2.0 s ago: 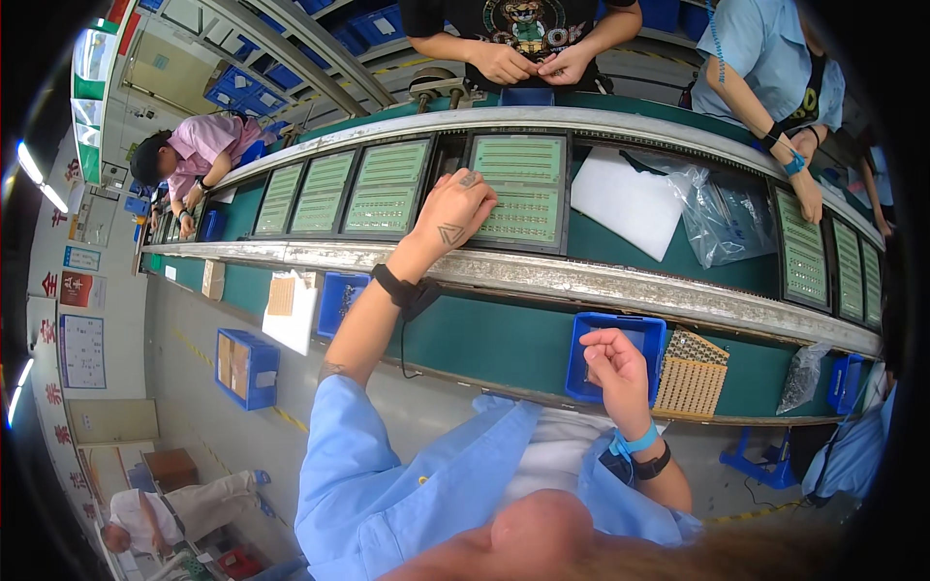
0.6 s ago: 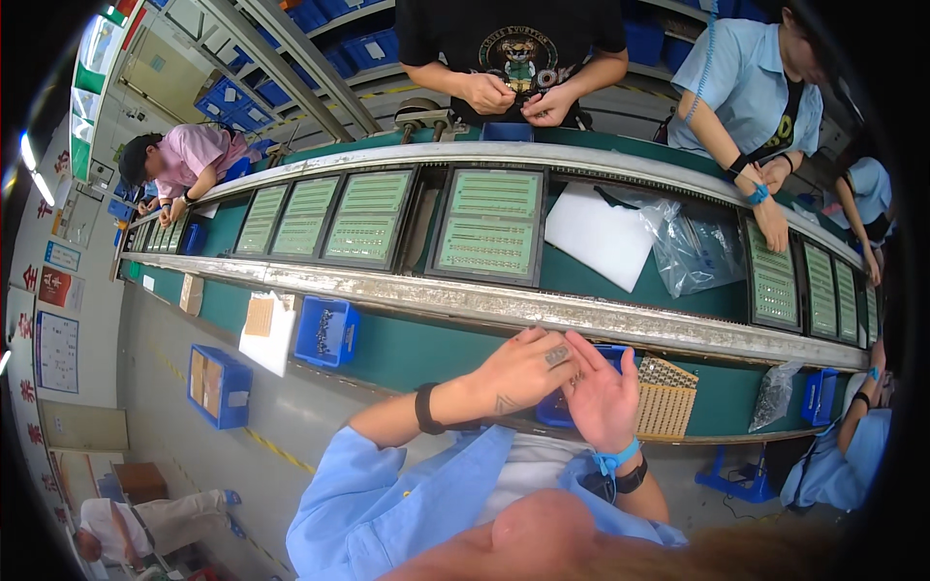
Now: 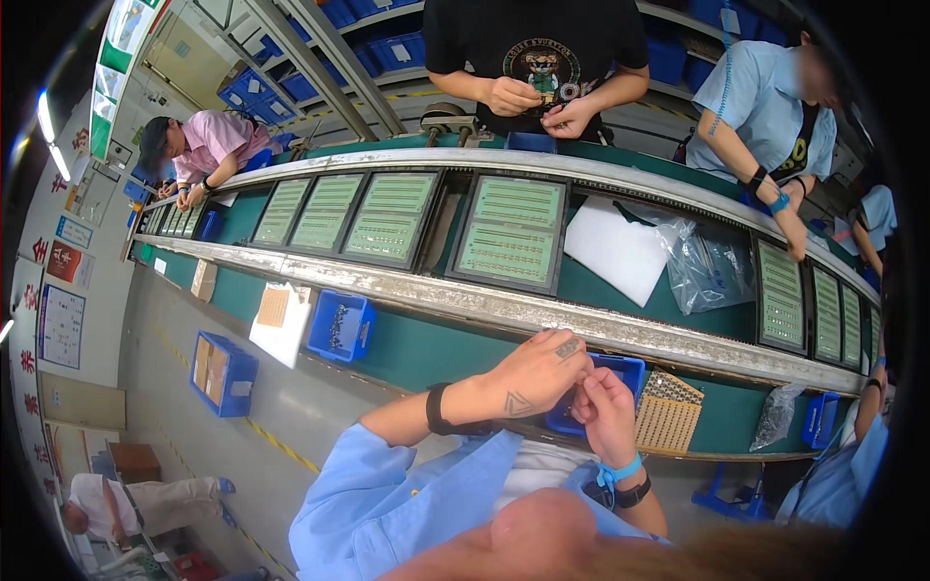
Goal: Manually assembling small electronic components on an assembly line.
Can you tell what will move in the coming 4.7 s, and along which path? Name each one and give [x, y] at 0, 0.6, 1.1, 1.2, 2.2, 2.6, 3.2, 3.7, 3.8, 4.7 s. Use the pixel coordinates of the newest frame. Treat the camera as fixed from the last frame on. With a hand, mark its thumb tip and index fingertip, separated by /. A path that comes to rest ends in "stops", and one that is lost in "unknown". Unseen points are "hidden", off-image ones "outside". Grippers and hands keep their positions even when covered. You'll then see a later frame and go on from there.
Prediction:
small metal component: [587, 365] [583, 375] [581, 375] [587, 378] [520, 301] [497, 243] [497, 243] hidden hidden hidden
left hand: [581, 379]/[583, 369] [579, 381]/[577, 372] [583, 379]/[576, 374] [583, 375]/[576, 370] [515, 314]/[519, 308] [490, 245]/[492, 240] [491, 243]/[490, 240] [505, 254]/[509, 248] [552, 351]/[562, 347] [590, 374]/[590, 370]
right hand: [590, 378]/[583, 380] [580, 382]/[573, 384] [583, 382]/[580, 383] [586, 386]/[584, 387] [577, 377]/[573, 375] [576, 386]/[571, 382] [575, 385]/[569, 382] [613, 367]/[589, 356] [635, 359]/[591, 347] [593, 380]/[588, 373]

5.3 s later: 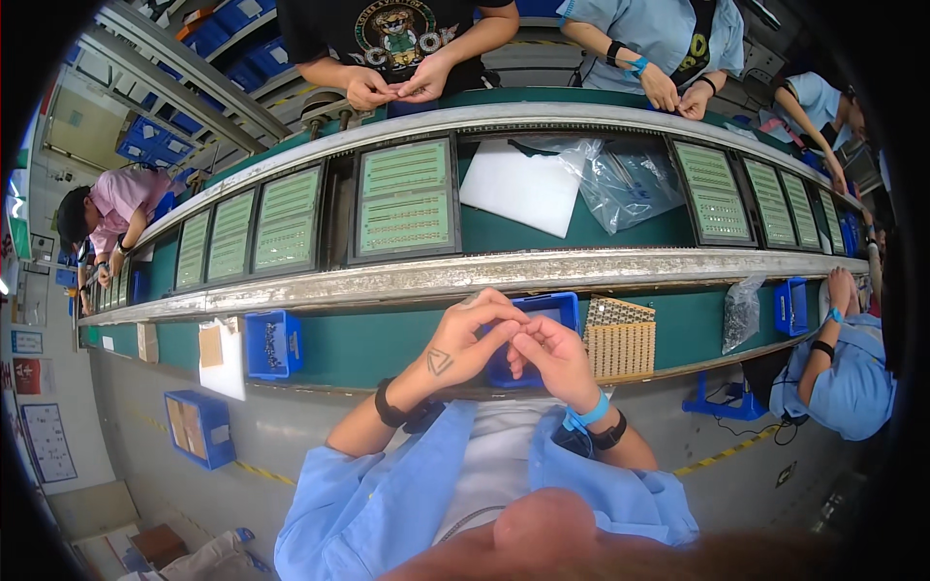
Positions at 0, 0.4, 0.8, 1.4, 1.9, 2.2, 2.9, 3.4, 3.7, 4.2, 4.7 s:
small metal component: [522, 325] [519, 325] [513, 321] [462, 297] [391, 214] [390, 215] hidden hidden hidden hidden hidden
small metal component: hidden hidden hidden hidden hidden hidden hidden hidden [465, 324] [461, 320] [385, 211]
left hand: [511, 325]/[521, 318] [512, 325]/[513, 319] [508, 322]/[510, 310] [452, 305]/[451, 296] [384, 217]/[381, 214] [385, 216]/[382, 214] [377, 216]/[382, 210] [383, 230]/[385, 221] [442, 336]/[443, 328] [443, 327]/[443, 319] [379, 218]/[378, 214]
right hand: [517, 337]/[511, 337] [526, 333]/[523, 332] [520, 332]/[521, 327] [472, 298]/[471, 303] [479, 308]/[468, 312] [472, 313]/[461, 319] unknown

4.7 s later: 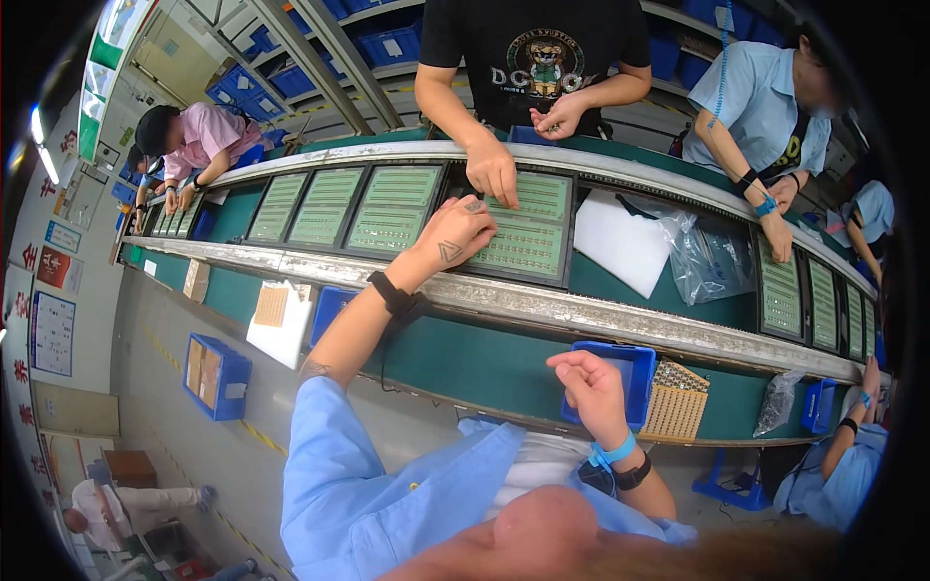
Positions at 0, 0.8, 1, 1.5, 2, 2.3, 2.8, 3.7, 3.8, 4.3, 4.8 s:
small metal component: hidden hidden hidden hidden [596, 362] [585, 366] [573, 369] [495, 236] [495, 237] [499, 235] hidden
left hand: [490, 234]/[489, 230] [491, 235]/[494, 230] [501, 250]/[508, 241] [579, 389]/[588, 378] [592, 367]/[593, 362] [581, 368]/[584, 376] [569, 376]/[566, 372] [490, 234]/[487, 230] [491, 235]/[488, 231] [493, 235]/[490, 232] [589, 363]/[597, 358]
right hand: [557, 368]/[548, 363] [563, 366]/[551, 361] [600, 348]/[569, 342] [642, 348]/[586, 331] [612, 364]/[593, 342] [586, 383]/[591, 363] [577, 383]/[581, 368] [578, 380]/[576, 372] [578, 381]/[576, 373] [583, 380]/[580, 368] [666, 351]/[609, 330]

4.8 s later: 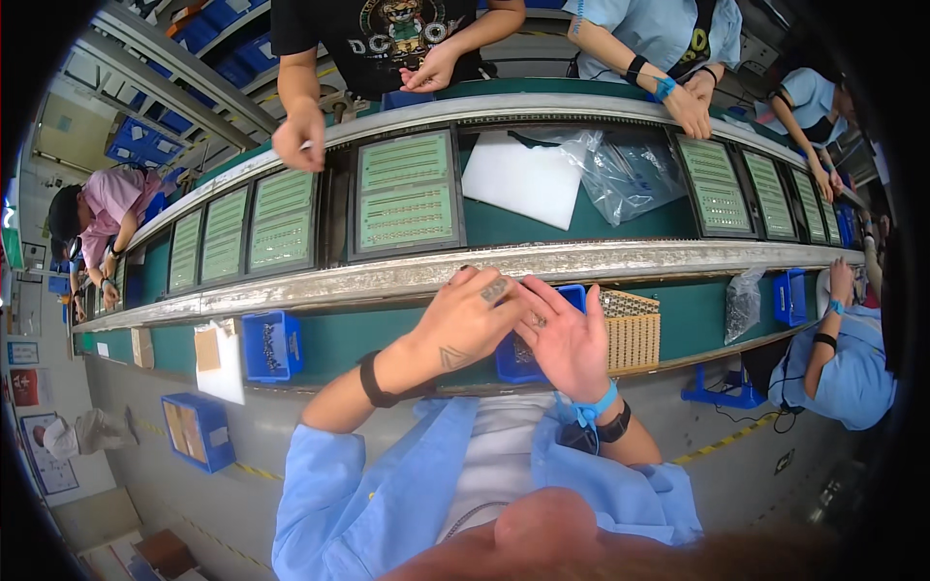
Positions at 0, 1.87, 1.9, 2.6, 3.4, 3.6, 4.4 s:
left hand: [514, 318]/[519, 310] [371, 209]/[368, 206] [372, 209]/[370, 206] [374, 215]/[375, 209] [527, 333]/[540, 326] [525, 332]/[536, 324] [554, 311]/[553, 305]
right hand: [596, 284]/[527, 277] [535, 343]/[528, 348] [535, 343]/[528, 348] [522, 347]/[517, 344] [548, 289]/[504, 291] [550, 298]/[507, 295] [560, 317]/[550, 317]

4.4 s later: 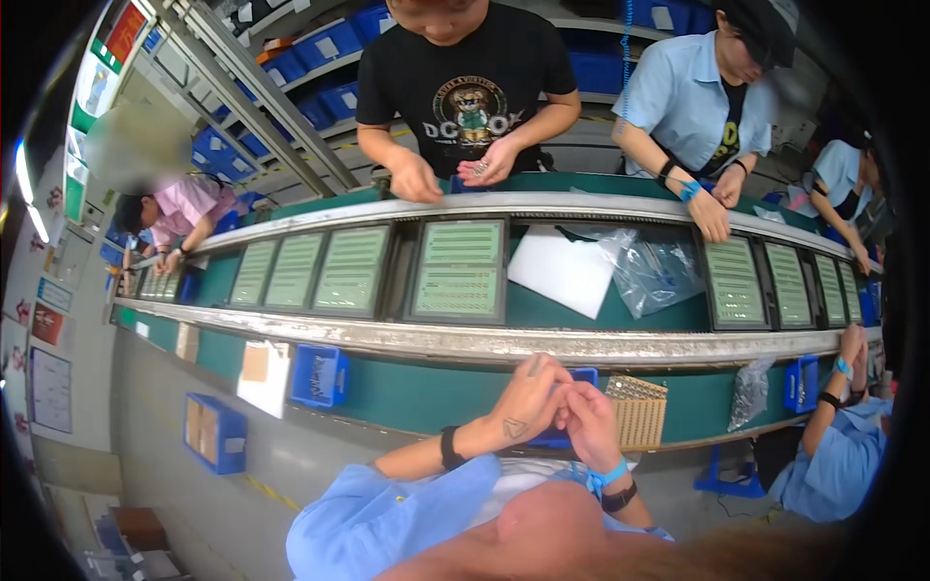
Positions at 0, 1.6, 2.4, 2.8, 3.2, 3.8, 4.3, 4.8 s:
small metal component: [567, 385] hidden hidden [433, 283] [438, 282] [436, 284] stops
left hand: [568, 388]/[568, 382] [431, 276]/[429, 275] [425, 290]/[421, 289] [430, 286]/[430, 284] [434, 285]/[434, 283] [432, 286]/[433, 283] [427, 283]/[430, 279] [427, 286]/[425, 285]
right hand: [573, 393]/[565, 392] [855, 467]/[860, 447] [807, 529]/[832, 503] [802, 485]/[830, 445] [777, 465]/[810, 412] [783, 451]/[816, 399] [784, 450]/[819, 394] [796, 416]/[830, 359]

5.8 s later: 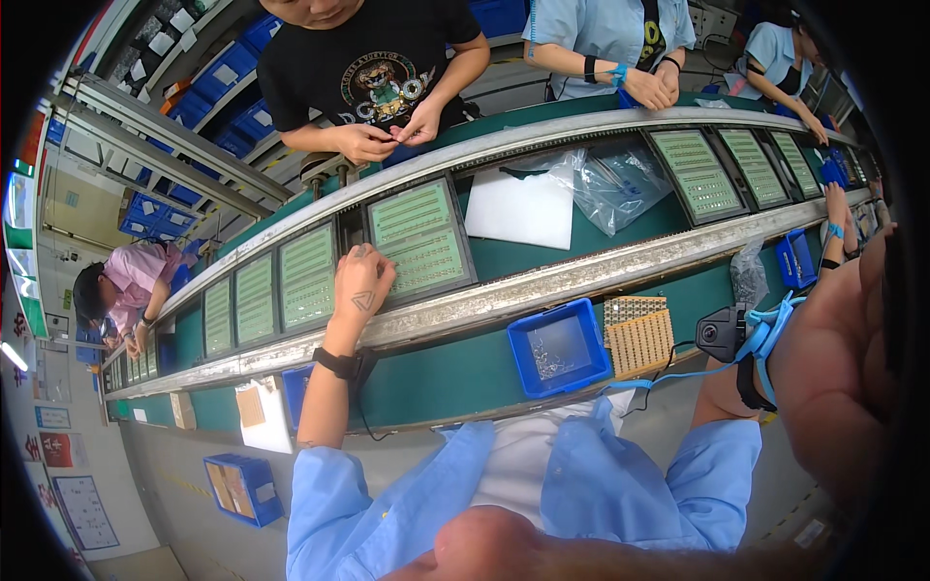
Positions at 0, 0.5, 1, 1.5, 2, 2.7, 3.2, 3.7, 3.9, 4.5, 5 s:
left hand: [391, 266]/[383, 270] [377, 270]/[372, 272] [381, 267]/[377, 266] [373, 265]/[374, 264] [432, 321]/[429, 311] [465, 354]/[467, 350] [390, 272]/[388, 269] [392, 271]/[390, 269] [391, 271]/[390, 269] [388, 270]/[386, 268] [420, 305]/[418, 305]
right hand: [834, 254]/[846, 178] [839, 230]/[850, 138] [694, 234]/[731, 165] [531, 296]/[519, 275] [506, 349]/[496, 337] [483, 352]/[481, 351] [517, 340]/[506, 331] [535, 355]/[531, 347] [540, 360]/[533, 353] [535, 353]/[527, 344] [500, 353]/[488, 337]

